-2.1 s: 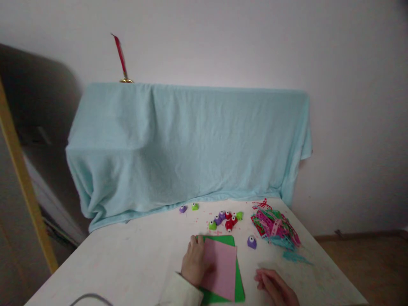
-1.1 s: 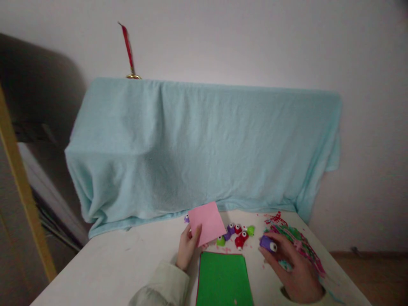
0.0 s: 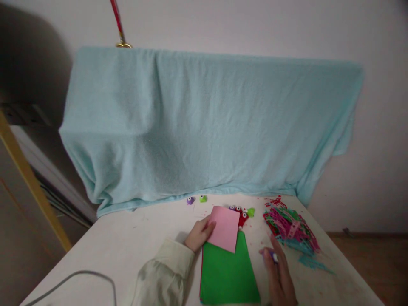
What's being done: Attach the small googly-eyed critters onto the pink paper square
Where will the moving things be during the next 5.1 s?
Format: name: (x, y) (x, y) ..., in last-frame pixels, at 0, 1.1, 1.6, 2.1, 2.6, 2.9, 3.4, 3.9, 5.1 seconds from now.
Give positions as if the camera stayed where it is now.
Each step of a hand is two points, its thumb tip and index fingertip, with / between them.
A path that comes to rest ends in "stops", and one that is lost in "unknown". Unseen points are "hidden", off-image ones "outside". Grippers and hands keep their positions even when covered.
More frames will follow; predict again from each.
pink paper square: (224, 229) (212, 203) (221, 209) (220, 213) (225, 206) (216, 205) (221, 207) (222, 207) (224, 209)
purple googly-eyed critter: (272, 255) (250, 211) (254, 211) (243, 213) (244, 212) (240, 213) stops
left hand: (216, 223)/(218, 218) (206, 206)/(208, 211) (218, 217)/(217, 207) (215, 217)/(215, 217) (220, 216)/(226, 218) (221, 216)/(224, 229) (215, 217)/(219, 215) (214, 218)/(219, 219) (222, 219)/(221, 224)
right hand: (263, 257)/(261, 246) (257, 208)/(247, 205) (261, 206)/(251, 214) (249, 213)/(240, 208) (243, 215)/(236, 207) (243, 215)/(236, 206) (238, 219)/(237, 209) (237, 219)/(237, 209) (237, 217)/(235, 213)

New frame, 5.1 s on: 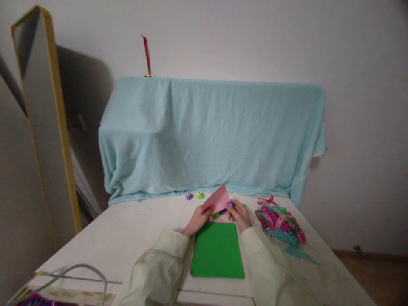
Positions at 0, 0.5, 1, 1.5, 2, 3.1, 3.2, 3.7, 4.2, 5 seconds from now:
right hand: (228, 205)/(227, 204) (229, 204)/(228, 207) (226, 207)/(226, 208) (226, 206)/(226, 208) (226, 206)/(226, 208) (221, 212)/(223, 210) (221, 213)/(222, 208) (222, 212)/(224, 205) stops

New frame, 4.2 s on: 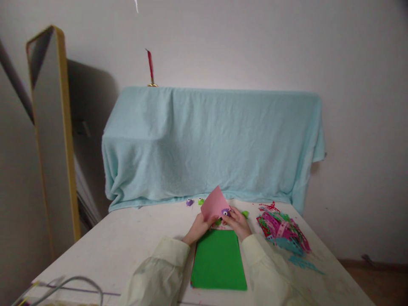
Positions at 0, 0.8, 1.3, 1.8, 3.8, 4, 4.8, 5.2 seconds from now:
left hand: (217, 216)/(217, 215) (219, 219)/(218, 214) (218, 219)/(217, 214) (219, 219)/(218, 214) (218, 219)/(217, 220) (218, 219)/(217, 224) (218, 217)/(217, 220) (218, 216)/(218, 220)

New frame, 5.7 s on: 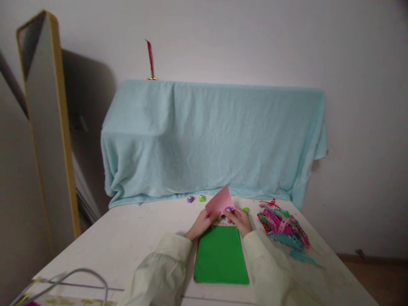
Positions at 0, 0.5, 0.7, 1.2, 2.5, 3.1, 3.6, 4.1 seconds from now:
purple googly-eyed critter: (229, 210) (229, 210) (229, 210) (229, 211) (229, 211) (231, 212) (231, 211) (239, 209)
right hand: (226, 212)/(227, 213) (226, 213)/(228, 215) (225, 214)/(227, 213) (225, 213)/(227, 213) (225, 213)/(229, 218) (226, 212)/(230, 221) (229, 208)/(228, 214) (243, 201)/(235, 209)

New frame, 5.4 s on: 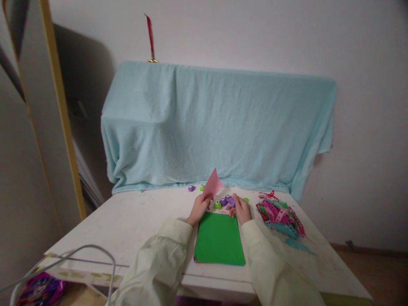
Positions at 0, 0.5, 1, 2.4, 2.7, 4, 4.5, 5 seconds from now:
pink paper square: (213, 184) (213, 185) (213, 184) (206, 181) (207, 182) hidden (194, 180) (206, 181)
purple googly-eyed critter: (192, 188) (192, 188) (192, 188) (192, 188) (192, 188) hidden (210, 175) (222, 195)
left hand: (211, 196)/(213, 201) (211, 197)/(214, 201) (211, 197)/(213, 201) (206, 192)/(208, 194) (207, 193)/(209, 195) unknown
right hand: (234, 196)/(230, 202) (232, 195)/(228, 201) (232, 197)/(228, 203) (238, 196)/(236, 201) (228, 202)/(227, 199) (191, 187)/(188, 185) (209, 179)/(211, 172) (217, 197)/(221, 189)

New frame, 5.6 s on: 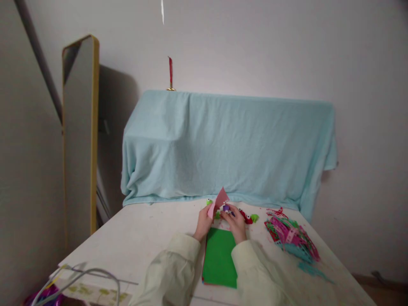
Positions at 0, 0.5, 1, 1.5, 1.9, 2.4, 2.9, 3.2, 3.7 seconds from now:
right hand: (225, 213)/(227, 204) (223, 213)/(226, 207) (222, 214)/(225, 209) (223, 213)/(224, 210) (225, 212)/(225, 211) (225, 213)/(226, 215) stops

